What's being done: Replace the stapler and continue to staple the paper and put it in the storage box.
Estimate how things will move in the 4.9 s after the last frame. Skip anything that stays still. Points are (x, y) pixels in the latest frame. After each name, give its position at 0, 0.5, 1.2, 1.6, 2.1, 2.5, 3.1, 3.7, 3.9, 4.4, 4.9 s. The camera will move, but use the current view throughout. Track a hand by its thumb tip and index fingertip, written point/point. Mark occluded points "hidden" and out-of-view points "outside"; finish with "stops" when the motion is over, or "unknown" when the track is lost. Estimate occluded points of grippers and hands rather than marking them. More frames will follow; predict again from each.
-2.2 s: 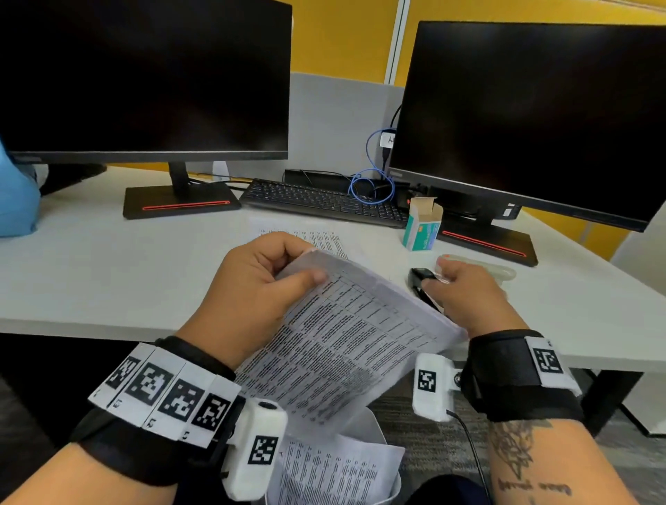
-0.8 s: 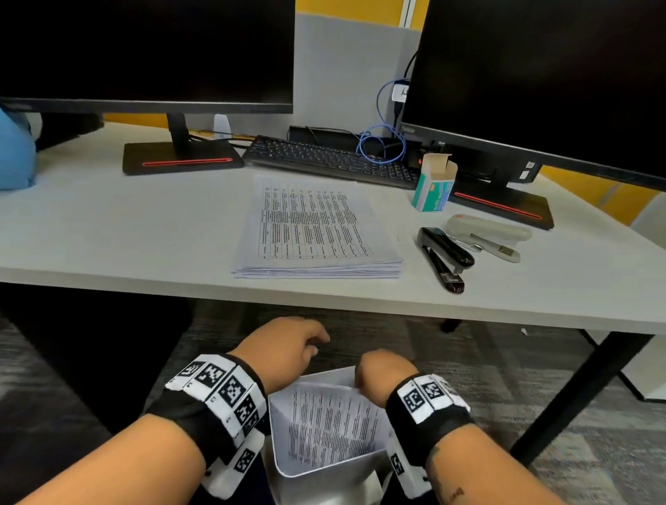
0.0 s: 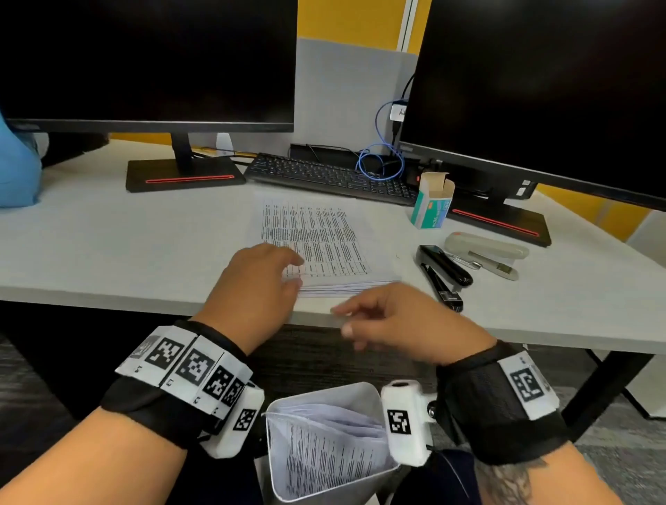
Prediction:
black stapler: (443, 274) (443, 274) (443, 274) (443, 274) (443, 274) (443, 274) (443, 274) (480, 225) (493, 167) hidden hidden
set of printed sheets: (315, 241) (315, 241) (315, 239) (323, 232) (327, 271) (318, 247) (325, 292) (319, 309) (330, 323) (355, 325) (380, 321)
left hand: (299, 275)/(302, 259) (293, 281)/(284, 257) (292, 278)/(281, 261) (218, 207)/(266, 244) (289, 302)/(298, 255) (246, 235)/(251, 216) (280, 236)/(292, 224) (285, 232)/(297, 231) (310, 235)/(318, 249) (355, 253)/(343, 280) (376, 254)/(366, 283)
right hand: (347, 326)/(331, 309) (407, 278)/(391, 254) (389, 264)/(379, 259) (433, 237)/(426, 239) (392, 289)/(413, 258) (398, 298)/(394, 272) (449, 240)/(450, 236) (465, 203)/(480, 214) (477, 141)/(472, 158) (485, 134)/(459, 163) (501, 115)/(463, 150)

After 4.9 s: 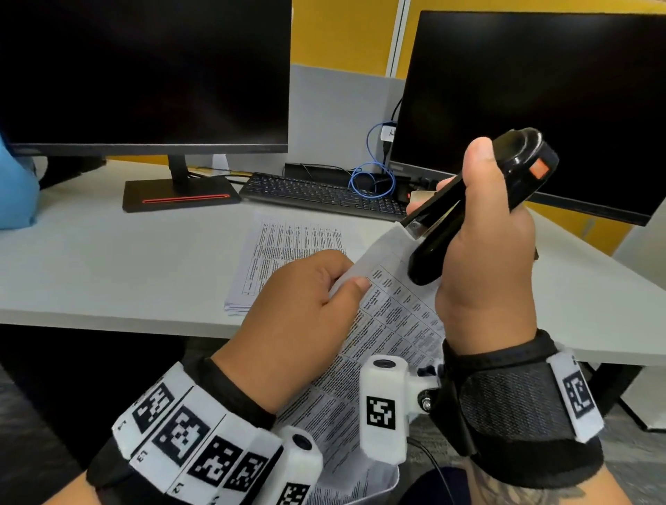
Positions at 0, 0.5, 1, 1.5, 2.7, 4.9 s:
set of printed sheets: (369, 338) (396, 349) (384, 342) (362, 330) (387, 350) (381, 359)
left hand: (365, 274)/(356, 302) (435, 297)/(417, 256) (389, 293)/(398, 262) (326, 288)/(342, 291) (421, 310)/(401, 285) (428, 313)/(413, 269)
right hand: (474, 148)/(442, 178) (480, 152)/(438, 208) (478, 160)/(431, 201) (499, 169)/(440, 201) (480, 154)/(423, 212) (492, 154)/(422, 192)

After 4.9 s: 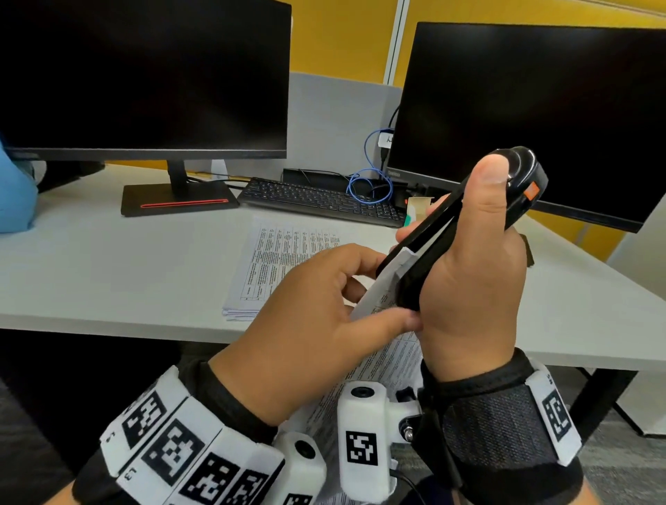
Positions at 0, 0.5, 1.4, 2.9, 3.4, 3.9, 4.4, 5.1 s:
black stapler: (458, 224) (481, 231) (476, 227) (495, 235) (469, 245) (431, 301) (408, 302) (408, 302)
set of printed sheets: (380, 364) (362, 353) (367, 360) (353, 348) (341, 360) (308, 352) (313, 353) (327, 382)
left hand: (426, 319)/(410, 275) (366, 286)/(375, 266) (374, 289)/(362, 241) (341, 314)/(334, 321) (327, 279)/(334, 267) (281, 269)/(290, 272) (279, 275)/(288, 275) (316, 309)/(311, 312)
right hand: (487, 164)/(420, 200) (515, 179)/(446, 206) (480, 163)/(427, 207) (527, 172)/(472, 200) (491, 182)/(451, 210) (424, 276)/(426, 271) (393, 252)/(403, 240) (378, 329)/(370, 331)

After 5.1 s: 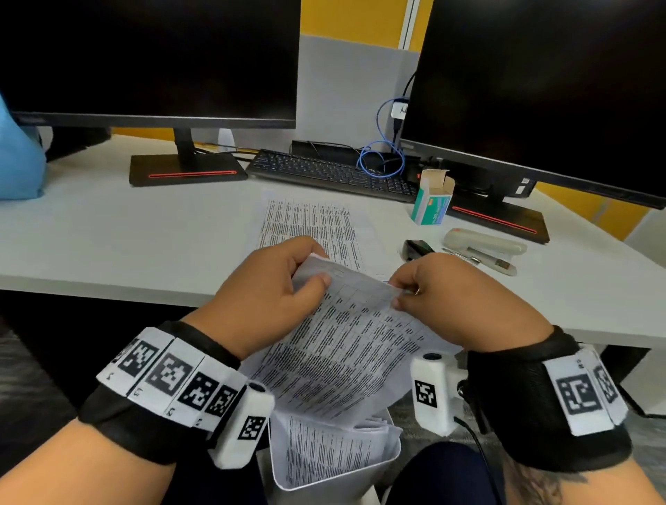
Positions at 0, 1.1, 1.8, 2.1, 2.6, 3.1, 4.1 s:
set of printed sheets: (338, 349) (339, 382) (332, 419) (335, 411) (327, 431) (324, 442) (330, 440)
left hand: (328, 275)/(323, 279) (313, 313)/(314, 321) (303, 353)/(302, 361) (305, 345)/(305, 356) (287, 374)/(295, 371) (296, 400)/(296, 389) (290, 275)/(288, 261)
right hand: (389, 299)/(381, 301) (382, 331)/(370, 331) (382, 376)/(374, 377) (386, 362)/(376, 362) (371, 386)/(366, 391) (357, 408)/(348, 387) (398, 279)/(388, 264)

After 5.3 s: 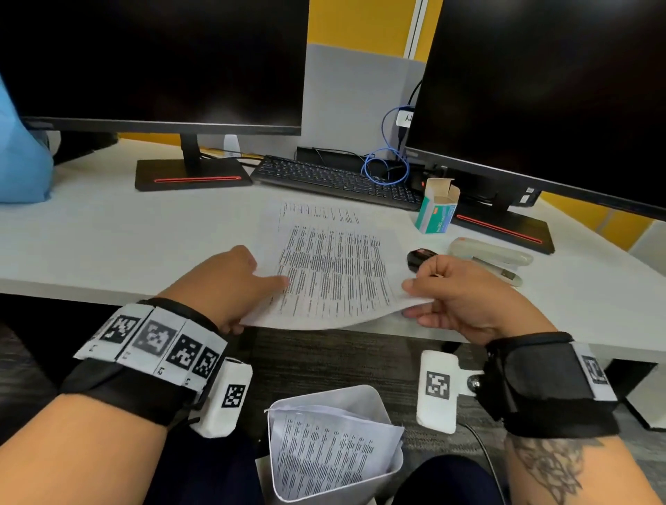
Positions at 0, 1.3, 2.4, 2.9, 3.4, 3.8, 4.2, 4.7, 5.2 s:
black stapler: (420, 259) (420, 259) (473, 195) (457, 204) (481, 204) (519, 222) (496, 210) (490, 206) (497, 218)
set of printed sheets: (328, 271) (322, 290) (359, 346) (381, 341) (381, 340) (378, 325) (385, 346) (396, 340) (375, 344)
left hand: (288, 278)/(257, 267) (273, 220)/(283, 213) (370, 268)/(341, 297) (392, 276)/(359, 304) (378, 271)/(392, 270) (350, 273)/(373, 282) (387, 270)/(383, 230) (399, 274)/(396, 238) (360, 276)/(382, 279)
right hand: (401, 289)/(417, 280) (434, 281)/(428, 274) (445, 167)/(426, 184) (443, 166)/(415, 218) (484, 172)/(438, 201) (507, 189)/(463, 206) (491, 167)/(460, 186) (481, 158)/(447, 191) (495, 183)/(450, 202)

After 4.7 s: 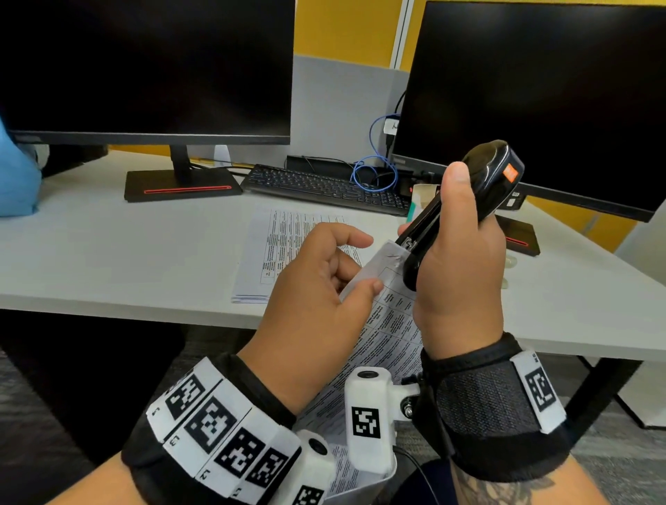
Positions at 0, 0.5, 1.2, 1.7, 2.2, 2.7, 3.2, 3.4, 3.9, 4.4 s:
black stapler: (458, 211) (466, 222) (482, 222) (448, 204) (451, 211) (486, 235) (471, 218) (458, 216) (456, 208) (497, 219)
set of printed sheets: (380, 344) (361, 349) (365, 337) (377, 342) (386, 342) (367, 331) (373, 341) (373, 343) (388, 344) (362, 332)
left hand: (381, 278)/(374, 244) (344, 282)/(364, 284) (355, 266)/(355, 232) (384, 283)/(376, 240) (384, 292)/(391, 267) (340, 275)/(336, 278) (365, 270)/(364, 273) (372, 274)/(370, 277) (387, 296)/(396, 275) (325, 291)/(338, 296)
right hand: (451, 165)/(423, 197) (465, 189)/(427, 208) (477, 193)/(442, 208) (429, 166)/(401, 204) (434, 179)/(412, 211) (481, 212)/(453, 219) (465, 186)/(431, 206) (454, 179)/(422, 203) (441, 169)/(416, 209) (517, 173)/(474, 187)

